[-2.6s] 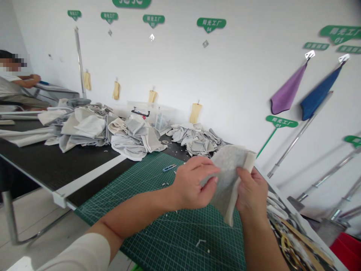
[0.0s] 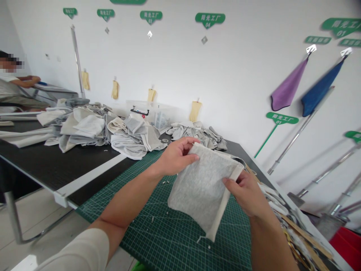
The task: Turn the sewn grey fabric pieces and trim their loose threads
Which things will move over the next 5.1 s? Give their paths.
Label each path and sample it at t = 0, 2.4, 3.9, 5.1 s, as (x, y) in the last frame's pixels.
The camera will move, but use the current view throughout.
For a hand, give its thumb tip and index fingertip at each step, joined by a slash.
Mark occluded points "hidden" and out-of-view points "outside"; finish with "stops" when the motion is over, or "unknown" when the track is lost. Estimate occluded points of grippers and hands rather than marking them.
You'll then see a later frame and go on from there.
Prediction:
light grey fabric piece with cream hem: (203, 188) (236, 178) (218, 158) (207, 170)
left hand: (200, 158)/(200, 145) (215, 186)/(221, 166) (188, 138)/(185, 133) (191, 146)/(192, 140)
right hand: (221, 178)/(216, 167) (254, 164)/(252, 161) (250, 175)/(249, 158) (232, 163)/(229, 159)

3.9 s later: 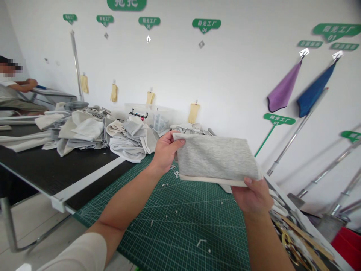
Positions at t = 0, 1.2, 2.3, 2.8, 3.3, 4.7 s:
light grey fabric piece with cream hem: (215, 160) (205, 171) (214, 178) (194, 188) (193, 169) (149, 115)
left hand: (185, 141)/(183, 136) (189, 148)/(190, 143) (195, 167)/(201, 158) (185, 173)/(188, 173) (180, 154)/(185, 153) (150, 124)/(150, 127)
right hand: (247, 176)/(246, 159) (229, 165)/(227, 161) (237, 162)/(233, 161) (213, 173)/(213, 176) unknown

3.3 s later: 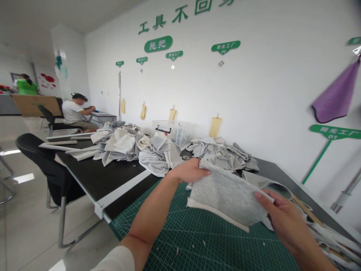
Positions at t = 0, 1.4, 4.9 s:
light grey fabric piece with cream hem: (226, 194) (175, 132) hidden
large grey fabric piece: (266, 184) (266, 184) (250, 174)
left hand: (210, 175)/(214, 175) (176, 141)/(175, 143) (193, 180)/(190, 178)

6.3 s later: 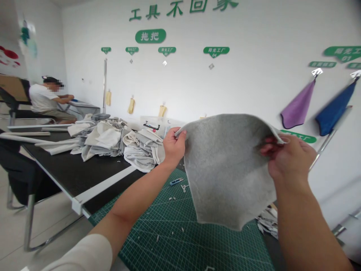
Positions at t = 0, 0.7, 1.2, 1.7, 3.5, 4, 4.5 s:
large grey fabric piece: (227, 169) (226, 185) (242, 179) (216, 204) (217, 228) (214, 232) (209, 235)
left hand: (185, 132)/(183, 131) (190, 134)/(188, 132) (195, 126)/(194, 123) (199, 145)/(199, 145) (192, 226)/(194, 224) (181, 247)/(184, 246) (188, 248)/(189, 237)

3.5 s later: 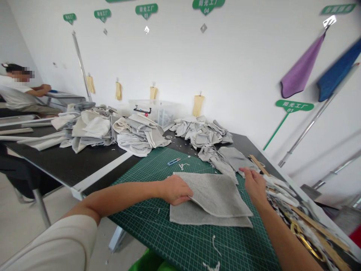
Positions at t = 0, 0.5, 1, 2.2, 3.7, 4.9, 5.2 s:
large grey fabric piece: (211, 197) (209, 200) (205, 203) (199, 203) (208, 189) (215, 187) (216, 186)
left hand: (187, 199)/(189, 197) (178, 216)/(181, 215) (184, 217)/(185, 208) (182, 177)/(187, 168) (190, 163)/(186, 166) (203, 163)/(202, 165) (204, 161)/(203, 162)

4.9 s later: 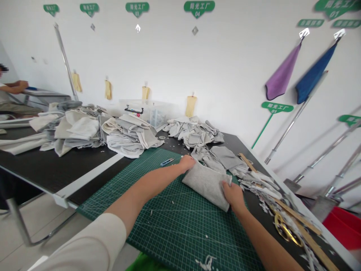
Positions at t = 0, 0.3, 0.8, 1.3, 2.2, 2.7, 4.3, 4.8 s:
large grey fabric piece: (207, 184) (208, 184) (210, 184) (211, 180) (209, 182) (209, 175) (225, 184) (232, 182)
left hand: (195, 162)/(195, 164) (196, 160)/(195, 161) (206, 177)/(207, 174) (205, 191)/(207, 181) (197, 172)/(195, 172) (199, 163)/(206, 173) (203, 193)/(215, 194) (204, 183)/(217, 176)
right hand: (224, 181)/(225, 187) (224, 181)/(226, 185) (216, 182)/(216, 175) (202, 194)/(206, 184) (207, 195)/(204, 183) (215, 189)/(210, 176) (209, 193)/(209, 181) unknown

